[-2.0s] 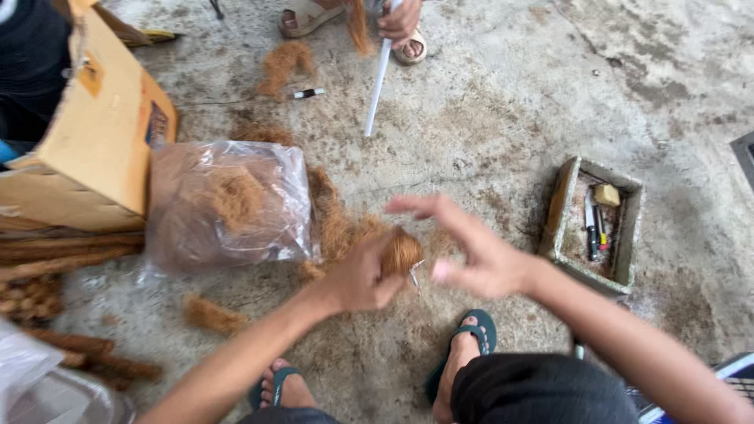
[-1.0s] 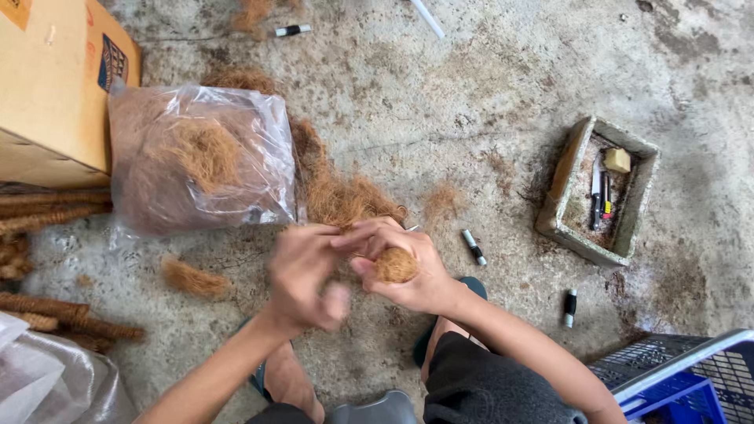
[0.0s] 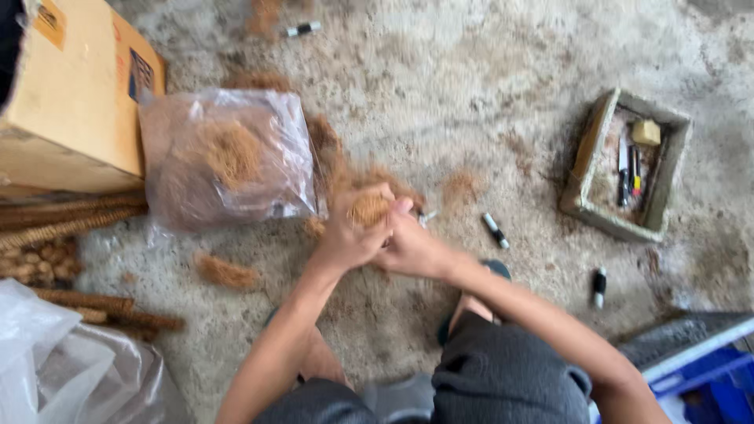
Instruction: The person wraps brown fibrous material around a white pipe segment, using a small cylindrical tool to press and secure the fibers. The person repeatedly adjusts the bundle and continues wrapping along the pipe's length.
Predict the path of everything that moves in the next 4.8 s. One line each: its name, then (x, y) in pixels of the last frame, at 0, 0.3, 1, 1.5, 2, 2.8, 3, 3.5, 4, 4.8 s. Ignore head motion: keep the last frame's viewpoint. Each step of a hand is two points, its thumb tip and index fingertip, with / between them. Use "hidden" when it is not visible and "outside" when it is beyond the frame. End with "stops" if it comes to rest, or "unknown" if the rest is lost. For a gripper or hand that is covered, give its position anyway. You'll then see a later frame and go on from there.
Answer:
white pipe wrapped with brown coir fiber: (368, 212) (392, 199) (414, 228) (292, 276) (298, 278) (344, 232) (379, 281) (424, 279) (456, 237) (415, 257)
left hand: (409, 192)/(407, 196) (416, 185)/(411, 181) (442, 185)/(438, 166) (271, 221)/(264, 241) (268, 222)/(261, 239) (356, 216)/(357, 192) (402, 283)/(392, 233) (437, 278)/(431, 262) (414, 279)/(412, 219) (454, 266)/(428, 277)
right hand: (366, 243)/(358, 221) (420, 239)/(417, 143) (436, 217)/(434, 184) (281, 228)/(259, 190) (282, 202)/(253, 189) (372, 251)/(339, 170) (351, 318)/(335, 223) (381, 289)/(398, 286) (419, 229)/(434, 244) (392, 265)/(391, 257)

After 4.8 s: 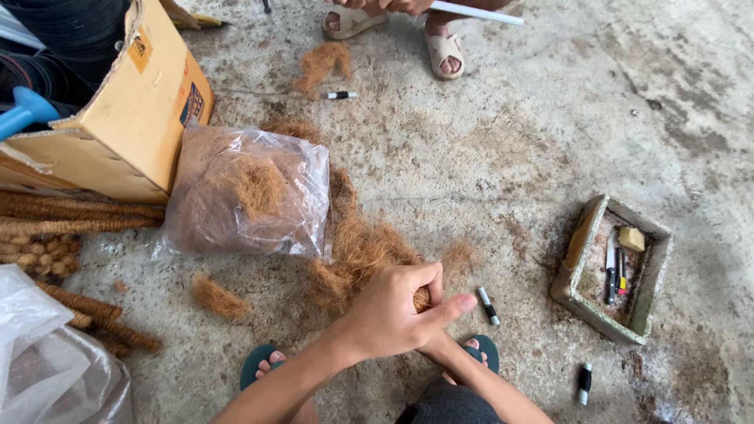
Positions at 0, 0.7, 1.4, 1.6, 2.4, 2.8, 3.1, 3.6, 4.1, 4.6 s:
white pipe wrapped with brown coir fiber: (421, 299) (392, 279) (387, 258) (389, 254) (420, 258) (404, 255) (381, 266) (386, 259) (403, 265) (410, 263)
small gray tube spool of black thread: (488, 306) (488, 306) (488, 306) (488, 306) (488, 306) (488, 306) (488, 306) (488, 306) (488, 306) (474, 276)
left hand: (460, 305)/(434, 314) (424, 280)/(414, 292) (416, 253)/(407, 269) (413, 253)/(408, 264) (425, 262)/(421, 253) (421, 284)/(402, 215) (410, 249)/(401, 262) (412, 253)/(397, 263) (424, 264)/(417, 273) (428, 261)/(413, 274)
right hand: (394, 307)/(393, 301) (367, 289)/(376, 279) (374, 291)/(373, 277) (380, 294)/(376, 287) (394, 264)/(390, 251) (382, 258)/(386, 250) (365, 281)/(369, 266) (361, 302)/(359, 285) (381, 338)/(377, 295) (469, 284)/(481, 273)

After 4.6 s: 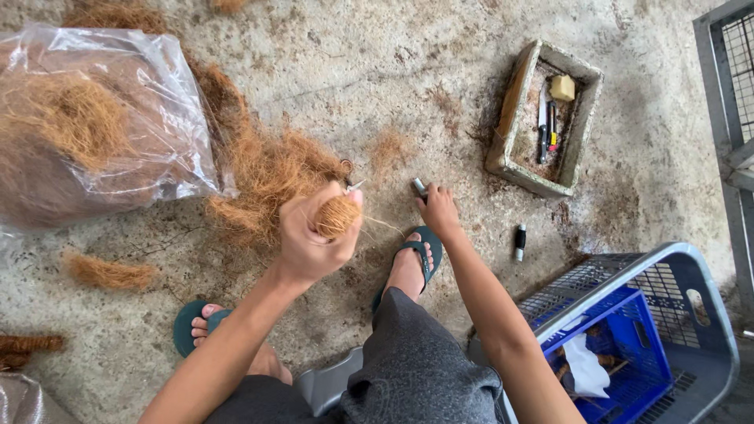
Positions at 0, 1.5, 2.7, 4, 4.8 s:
white pipe wrapped with brown coir fiber: (336, 217) (375, 335) (366, 373) (374, 360) (271, 274)
small gray tube spool of black thread: (422, 191) (350, 207) (580, 265) (564, 120) (736, 361)
left hand: (360, 211)/(343, 230) (430, 246)/(397, 294) (343, 273)/(386, 302) (524, 420)/(455, 381) (279, 254)/(294, 255)
right hand: (418, 198)/(430, 184) (320, 225)/(387, 236) (524, 255)/(549, 296) (492, 91)/(494, 143) (674, 338)/(681, 405)

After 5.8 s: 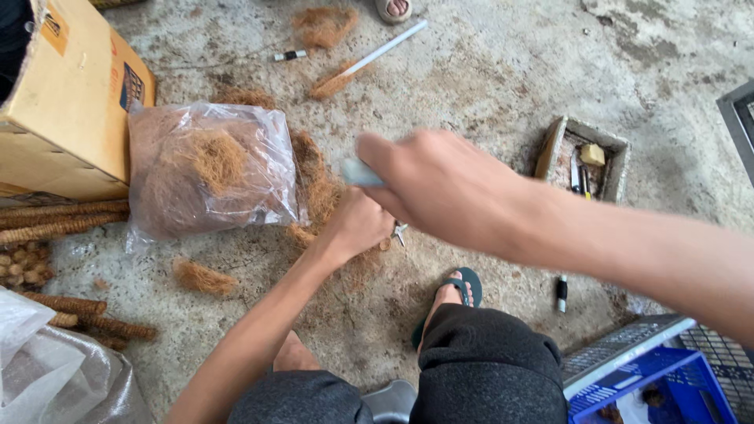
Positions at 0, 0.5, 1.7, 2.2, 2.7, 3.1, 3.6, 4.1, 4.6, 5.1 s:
white pipe wrapped with brown coir fiber: (375, 224) (347, 186) (323, 292) (379, 211) (348, 208) (335, 218) (416, 265) (269, 272) (359, 169) (303, 256)
small gray tube spool of black thread: (368, 175) (552, 200) (394, 148) (434, 259) (538, 243) (559, 259) (467, 161) (357, 227) (514, 227) (426, 115)
left hand: (399, 197)/(391, 214) (362, 179)/(364, 192) (455, 296)/(409, 299) (402, 217)/(373, 239) (373, 208)/(366, 230) (369, 201)/(353, 234) (441, 284)/(425, 289) (383, 222)/(373, 215) (374, 183)/(367, 167) (435, 276)/(396, 264)
right hand: (374, 185)/(393, 182) (513, 195)/(534, 235) (374, 167)/(395, 187) (419, 272)/(439, 270) (495, 244)/(531, 272) (518, 252)/(549, 284) (441, 166)/(464, 189) (359, 227)/(387, 214) (462, 216)/(487, 242) (393, 131)/(428, 158)

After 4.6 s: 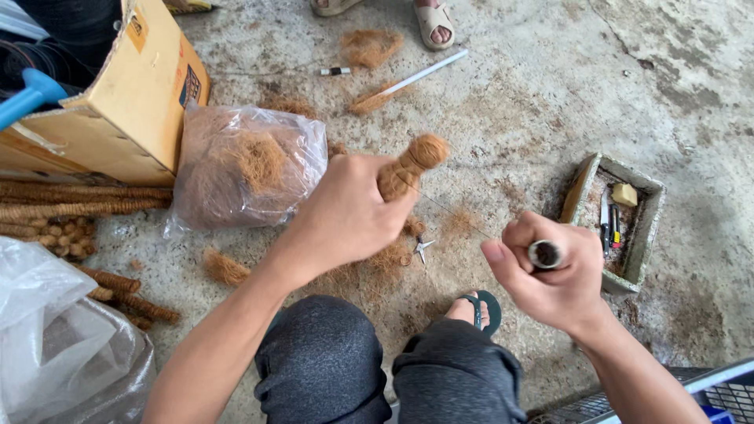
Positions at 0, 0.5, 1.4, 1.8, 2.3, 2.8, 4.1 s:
white pipe wrapped with brown coir fiber: (394, 184) (335, 261) (444, 182) (339, 236) (457, 188) (460, 178) (396, 208)
small gray tube spool of black thread: (543, 256) (463, 139) (460, 270) (533, 256) (483, 274) (538, 171) (482, 159)
left hand: (407, 199)/(401, 183) (461, 295)/(422, 279) (450, 210)/(416, 213) (448, 194)/(440, 189) (463, 202)/(456, 176) (482, 202)/(470, 214) (441, 171)/(463, 172)
right hand: (491, 240)/(514, 268) (430, 151)/(461, 180) (437, 241)/(464, 261) (478, 229)/(486, 247) (472, 224)/(494, 255) (487, 192)/(493, 182) (455, 163)/(437, 165)

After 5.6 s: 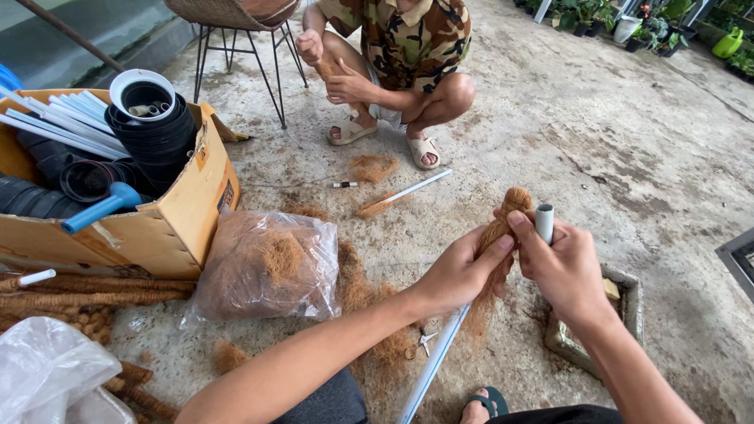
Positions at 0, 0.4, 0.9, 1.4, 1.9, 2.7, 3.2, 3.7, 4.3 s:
white pipe wrapped with brown coir fiber: (469, 297) (413, 317) (328, 303) (353, 296) (313, 332) (304, 289) (356, 280) (394, 318) (312, 341)
small gray tube spool of black thread: (544, 226) (504, 228) (415, 241) (405, 215) (393, 270) (393, 338) (457, 321) (473, 255) (408, 283)
left hand: (509, 240)/(517, 250) (461, 248)/(484, 245) (333, 291)/(356, 297) (364, 309)/(367, 327) (415, 331)/(402, 319) (396, 269)/(370, 254) (399, 267)/(389, 256) (436, 303)/(445, 319) (437, 335)/(419, 327)
right hand: (516, 219)/(506, 238) (466, 229)/(449, 231) (377, 240)/(372, 250) (380, 231)/(397, 249) (390, 283)/(408, 285) (389, 327)/(411, 324) (427, 289)/(445, 311) (450, 251)/(456, 277) (414, 290)/(433, 300)

